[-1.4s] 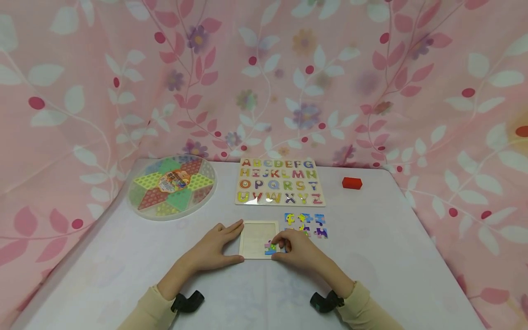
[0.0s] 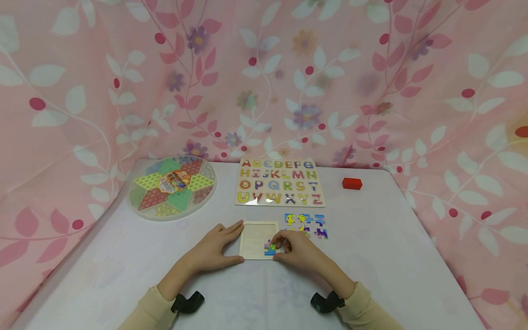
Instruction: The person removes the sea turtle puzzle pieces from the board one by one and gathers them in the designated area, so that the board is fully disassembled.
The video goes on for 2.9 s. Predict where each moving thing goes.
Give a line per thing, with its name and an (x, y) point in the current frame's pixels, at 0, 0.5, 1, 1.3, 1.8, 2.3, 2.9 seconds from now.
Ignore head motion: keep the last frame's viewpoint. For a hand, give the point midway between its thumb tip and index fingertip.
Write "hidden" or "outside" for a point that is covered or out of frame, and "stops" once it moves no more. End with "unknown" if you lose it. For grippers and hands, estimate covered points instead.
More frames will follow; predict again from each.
blue and green jigsaw piece: (271, 248) (271, 248) (271, 248) (270, 247) (290, 236) (324, 244) hidden
right hand: (270, 254) (270, 253) (270, 254) (271, 251) (291, 239) (326, 247) unknown

